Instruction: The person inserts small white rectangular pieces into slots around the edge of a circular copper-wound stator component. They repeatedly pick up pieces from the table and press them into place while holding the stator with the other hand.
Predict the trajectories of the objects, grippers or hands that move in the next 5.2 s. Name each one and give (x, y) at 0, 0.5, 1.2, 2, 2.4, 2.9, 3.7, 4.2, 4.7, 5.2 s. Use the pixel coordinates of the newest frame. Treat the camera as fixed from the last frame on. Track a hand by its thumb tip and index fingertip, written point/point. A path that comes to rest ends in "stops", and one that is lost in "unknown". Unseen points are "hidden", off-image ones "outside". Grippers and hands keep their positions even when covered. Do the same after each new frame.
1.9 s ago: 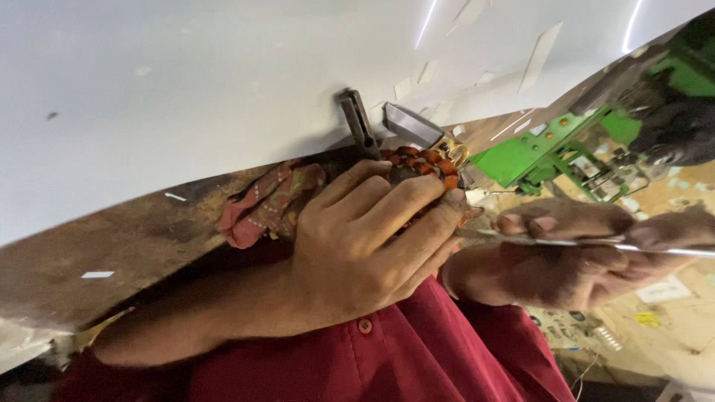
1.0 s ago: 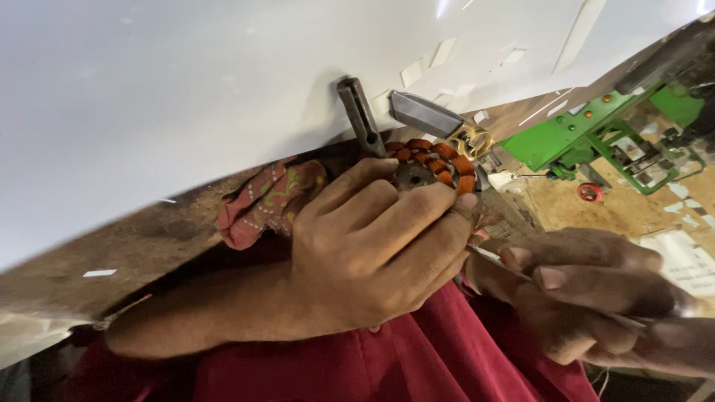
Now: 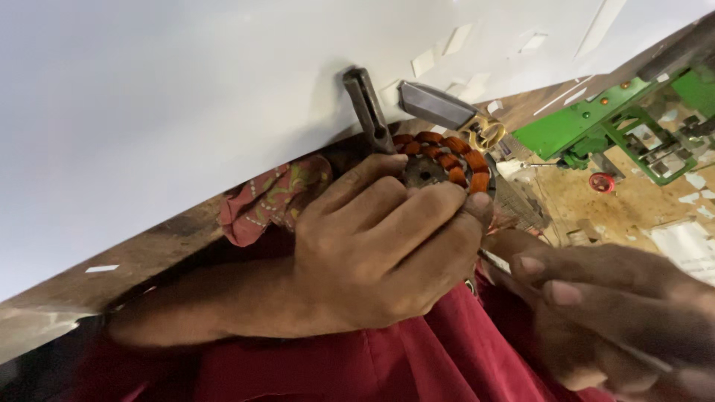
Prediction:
copper-wound stator with metal shaft: (422, 181) (418, 188) (419, 185) (420, 189) (417, 187) (417, 188) (481, 261) (485, 345) (523, 359) (551, 346)
green-handled screwdriver: (659, 364) (661, 350) (674, 316) (656, 299) (666, 272) (680, 284) outside stops
left hand: (480, 207)/(475, 213) (490, 220)/(471, 222) (485, 221)/(470, 222) (492, 237)/(466, 214) (494, 235)/(464, 210) (489, 236)/(468, 217) (489, 267)/(490, 249) (489, 343)/(565, 343) (502, 327)/(560, 328) (523, 324)/(552, 316)
right hand: (511, 278)/(496, 274) (591, 313)/(548, 275) (567, 281)/(535, 278) (558, 252)/(538, 248) (556, 242)/(539, 238) (590, 239)/(579, 231) (660, 63)/(714, 30) (520, 326)/(543, 318) (567, 358)/(596, 356) (590, 346)/(611, 346)

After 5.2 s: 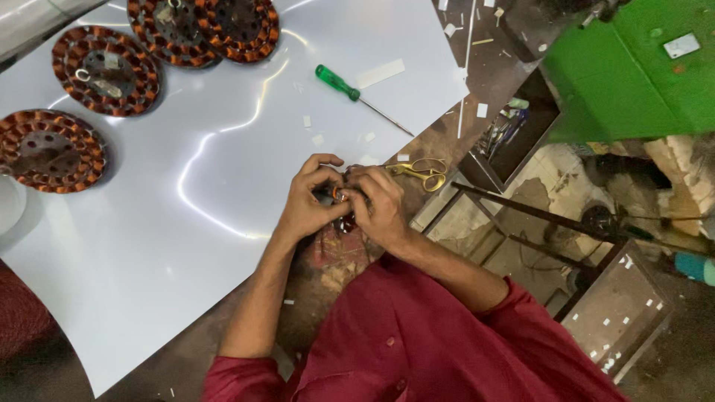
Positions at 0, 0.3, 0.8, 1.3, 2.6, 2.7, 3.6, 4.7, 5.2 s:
copper-wound stator with metal shaft: (338, 199) (336, 202) (334, 198) (330, 199) (331, 195) (331, 194) (342, 183) (340, 178) (339, 184)
left hand: (348, 203)/(339, 193) (343, 209)/(330, 193) (332, 219)/(328, 191) (335, 219)/(329, 193) (332, 215)/(336, 201) (332, 214)/(338, 200) (334, 207)/(335, 191) stops
right hand: (350, 190)/(348, 185) (341, 196)/(345, 188) (335, 210)/(339, 189) (333, 211)/(341, 192) (329, 205)/(335, 199) (329, 204)/(336, 196) (343, 207)/(353, 203) (340, 217)/(347, 186) (345, 212)/(352, 194)

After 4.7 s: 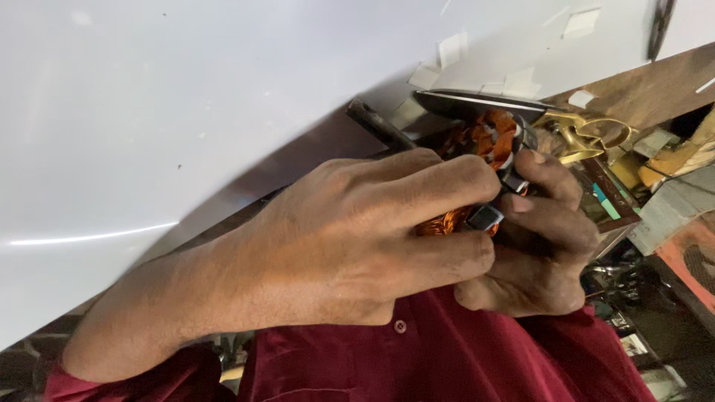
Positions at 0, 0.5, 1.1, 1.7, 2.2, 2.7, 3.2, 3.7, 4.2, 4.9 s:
copper-wound stator with metal shaft: (485, 176) (480, 204) (479, 216) (284, 210) (364, 201) (473, 189) (498, 186) (457, 149) (461, 145) (460, 133)
left hand: (435, 266)/(472, 251) (433, 251)/(462, 262) (434, 269)/(456, 273) (329, 150)/(331, 132) (276, 128)/(256, 121) (477, 197)/(475, 180) (479, 188)/(495, 177) (478, 168)/(474, 178) (488, 168)/(482, 177) (493, 153)/(501, 161)
right hand: (445, 289)/(499, 224) (460, 283)/(497, 247) (454, 273)/(494, 240) (302, 193)/(296, 181) (212, 262)/(196, 244) (497, 188)/(506, 149) (610, 24)/outside (507, 153)/(513, 141) (502, 151)/(514, 141) (543, 157)/(570, 149)

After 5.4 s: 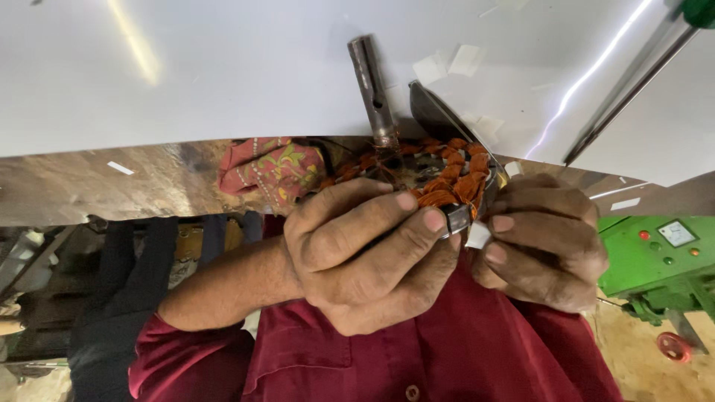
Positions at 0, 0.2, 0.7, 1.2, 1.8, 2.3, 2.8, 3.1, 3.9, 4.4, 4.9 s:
small white rectangular insulation piece: (478, 236) (491, 243) (482, 235) (489, 237) (486, 237) (475, 233) (472, 232) (487, 242) (484, 226) (470, 232) (457, 237)
left hand: (450, 225)/(456, 237) (450, 224)/(456, 237) (453, 215)/(450, 231) (457, 217)/(449, 233) (454, 224)/(457, 233) (444, 230)/(450, 234) (445, 228)/(454, 233) (441, 228)/(451, 237) (438, 239)/(451, 242) (438, 235)/(448, 241) (436, 227)/(427, 245)
right hand: (452, 244)/(485, 243) (472, 249)/(500, 252) (491, 256)/(502, 249) (492, 258)/(507, 251) (468, 263)/(497, 254) (436, 253)/(470, 262) (431, 244)/(463, 254) (462, 268)/(487, 268) (461, 243)/(482, 233) (456, 248)/(474, 241) (458, 236)/(480, 242)

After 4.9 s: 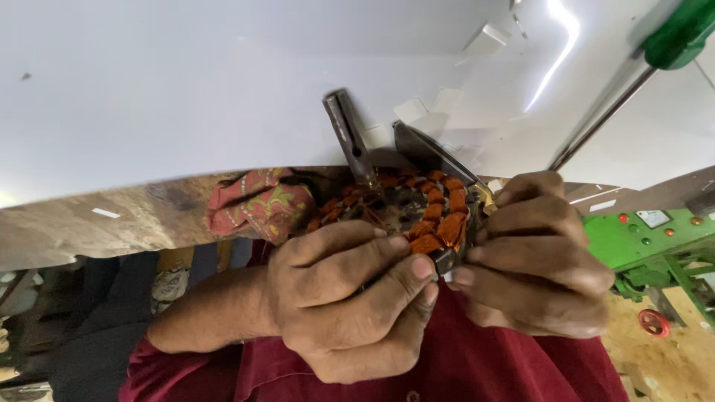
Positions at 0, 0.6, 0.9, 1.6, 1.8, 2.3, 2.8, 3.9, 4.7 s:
copper-wound stator with metal shaft: (394, 217) (388, 211) (381, 212) (356, 212) (355, 211) (349, 213) (335, 212) (347, 213) (340, 213)
left hand: (428, 275)/(421, 292) (423, 280)/(406, 297) (422, 282)/(403, 301) (374, 267)/(367, 296) (371, 267)/(370, 295) (369, 277)/(353, 303) (352, 302)/(339, 312) (366, 287)/(348, 311) (353, 291)/(344, 310)
right hand: (449, 275)/(470, 282) (430, 299)/(458, 288) (426, 277)/(451, 278) (457, 263)/(462, 168) (444, 265)/(456, 179) (456, 287)/(436, 258) (401, 271)/(406, 256) (431, 268)/(416, 252) (412, 283)/(399, 263)

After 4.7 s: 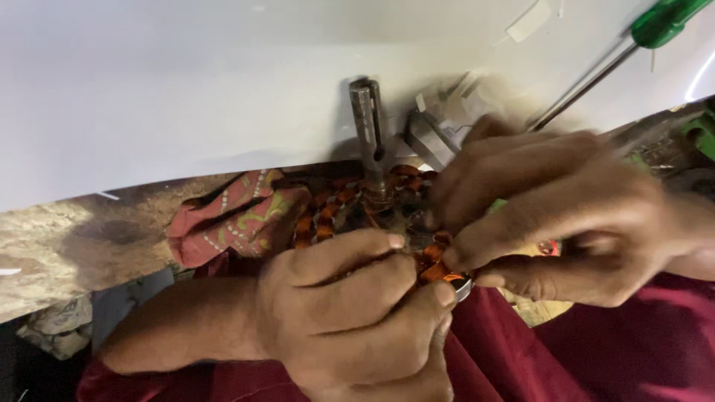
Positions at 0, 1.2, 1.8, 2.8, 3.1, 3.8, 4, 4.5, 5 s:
copper-wound stator with metal shaft: (383, 223) (387, 237) (390, 237) (399, 242) (425, 263) (395, 272) (460, 388) outside outside
left hand: (424, 308)/(413, 330) (448, 287)/(413, 348) (430, 305)/(411, 344) (430, 303)/(400, 316) (397, 272)/(395, 294) (384, 351)/(375, 348) outside outside outside
right hand: (490, 289)/(471, 270) (471, 298)/(447, 266) (461, 291)/(477, 266) (441, 322)/(526, 255) (433, 295)/(539, 225) (408, 226)/(457, 177) (453, 311)/(503, 268) outside outside/(364, 367)

